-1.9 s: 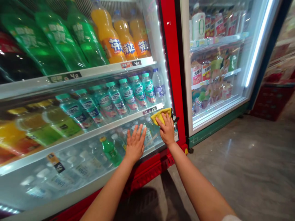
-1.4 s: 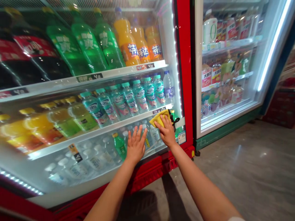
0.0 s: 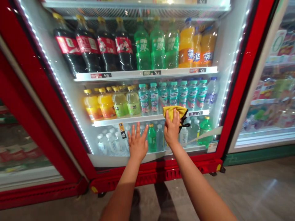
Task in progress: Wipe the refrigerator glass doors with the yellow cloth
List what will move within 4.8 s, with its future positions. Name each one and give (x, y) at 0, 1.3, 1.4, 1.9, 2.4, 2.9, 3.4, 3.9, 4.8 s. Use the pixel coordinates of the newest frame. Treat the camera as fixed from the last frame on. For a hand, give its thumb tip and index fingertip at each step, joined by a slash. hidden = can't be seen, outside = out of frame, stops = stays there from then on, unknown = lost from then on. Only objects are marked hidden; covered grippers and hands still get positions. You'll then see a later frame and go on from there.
yellow cloth with black trim: (175, 114) (141, 127) (146, 124) (131, 128) (120, 129) (109, 130) (89, 123) (71, 116) (52, 107)
left hand: (145, 141)/(147, 126) (126, 144)/(121, 130) (123, 145)/(118, 131) (111, 148)/(108, 134) (103, 151)/(100, 136) (91, 154)/(86, 138) (78, 156)/(68, 142) (70, 157)/(60, 143) (69, 156)/(55, 143)
right hand: (169, 124)/(165, 112) (142, 137)/(131, 131) (145, 134)/(135, 126) (132, 137)/(120, 131) (119, 137)/(108, 134) (106, 138)/(96, 137) (87, 134)/(75, 132) (72, 129)/(57, 127) (49, 122)/(37, 116)

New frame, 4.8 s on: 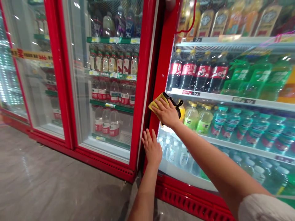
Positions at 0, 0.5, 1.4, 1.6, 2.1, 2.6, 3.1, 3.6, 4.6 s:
yellow cloth with black trim: (162, 104) (170, 104) (199, 117) (189, 121) (205, 118) (227, 120) (247, 124) (271, 130) outside
left hand: (156, 143)/(152, 130) (158, 143)/(154, 129) (167, 145)/(165, 132) (172, 146)/(171, 132) (187, 140)/(187, 125) (205, 135)/(210, 118) (221, 140)/(228, 124) (239, 146)/(252, 130) (278, 143)/outside
right hand: (157, 114)/(152, 108) (161, 116)/(159, 106) (188, 125)/(185, 116) (183, 129)/(176, 122) (198, 129)/(191, 120) (218, 129)/(212, 119) (238, 133)/(233, 122) (265, 141)/(258, 128) outside

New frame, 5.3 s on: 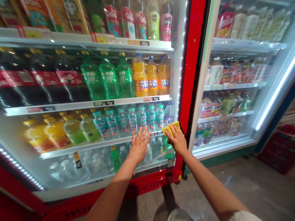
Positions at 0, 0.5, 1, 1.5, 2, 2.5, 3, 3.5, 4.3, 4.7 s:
yellow cloth with black trim: (172, 130) (178, 130) (179, 128) (176, 123) (171, 122) (165, 122) (157, 125) (142, 130) (120, 123) (123, 128)
left hand: (144, 145)/(151, 132) (150, 144)/(156, 130) (149, 142)/(158, 130) (150, 144)/(158, 130) (152, 145)/(157, 130) (138, 145)/(145, 130) (117, 149)/(121, 133) (107, 154)/(113, 137) (90, 155)/(94, 138) (87, 156)/(89, 139)
right hand: (171, 138)/(165, 131) (175, 137)/(171, 128) (177, 133)/(174, 124) (172, 130)/(167, 122) (170, 128)/(163, 123) (164, 130)/(155, 124) (155, 133)/(146, 125) (141, 139)/(131, 132) (117, 132)/(106, 122) (121, 136)/(110, 128)

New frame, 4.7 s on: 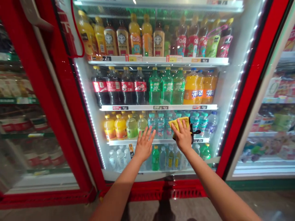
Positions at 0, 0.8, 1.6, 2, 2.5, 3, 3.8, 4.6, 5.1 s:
yellow cloth with black trim: (180, 126) (152, 134) (143, 125) (136, 129) (123, 126) (112, 120) (99, 129) (82, 114) (73, 97)
left hand: (150, 144)/(155, 131) (130, 145)/(134, 134) (125, 146)/(126, 135) (116, 148)/(115, 136) (107, 152)/(104, 138) (104, 153)/(100, 138) (100, 153)/(93, 139) (96, 155)/(89, 140) (90, 141)/(82, 127)
right hand: (176, 133)/(170, 124) (150, 141)/(143, 133) (138, 131)/(133, 122) (133, 135)/(125, 132) (120, 133)/(109, 130) (109, 130)/(97, 125) (94, 138)/(84, 136) (76, 124)/(67, 124) (70, 108)/(59, 107)

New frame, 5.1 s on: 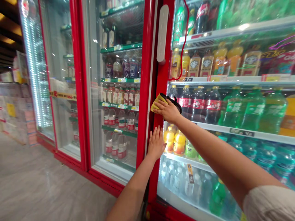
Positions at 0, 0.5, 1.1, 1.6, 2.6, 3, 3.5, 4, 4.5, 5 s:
yellow cloth with black trim: (164, 104) (165, 102) (165, 136) (163, 150) (179, 120) (192, 130) (204, 129) (223, 128) (238, 131) (256, 138)
left hand: (164, 143)/(162, 129) (165, 142)/(163, 128) (161, 158)/(158, 147) (160, 172)/(158, 160) (169, 136)/(166, 124) (172, 134)/(170, 122) (185, 134)/(187, 122) (201, 137)/(201, 123) (217, 138)/(219, 124) (223, 141)/(231, 128)
right hand: (160, 112)/(153, 110) (161, 109)/(154, 107) (162, 145)/(154, 142) (160, 159)/(153, 157) (172, 129)/(166, 124) (185, 137)/(177, 129) (196, 137)/(189, 127) (215, 135)/(208, 125) (228, 139)/(220, 129) (246, 146)/(238, 134)

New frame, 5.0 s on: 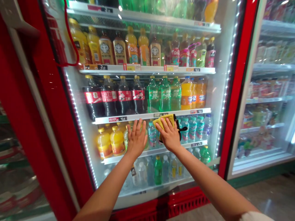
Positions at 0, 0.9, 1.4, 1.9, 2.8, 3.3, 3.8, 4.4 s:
yellow cloth with black trim: (166, 123) (191, 120) (203, 120) (210, 119) (222, 114) (226, 120) (231, 119) (233, 93)
left hand: (146, 135)/(145, 121) (162, 133)/(165, 120) (171, 130)/(176, 119) (183, 130)/(190, 119) (197, 130)/(204, 118) (203, 129)/(208, 117) (206, 128)/(215, 119) (211, 124)/(218, 113)
right hand: (162, 132)/(156, 124) (182, 126)/(183, 115) (195, 127)/(196, 114) (201, 125)/(204, 113) (215, 121)/(217, 108) (221, 125)/(221, 114) (223, 123)/(229, 113) (225, 101)/(227, 89)

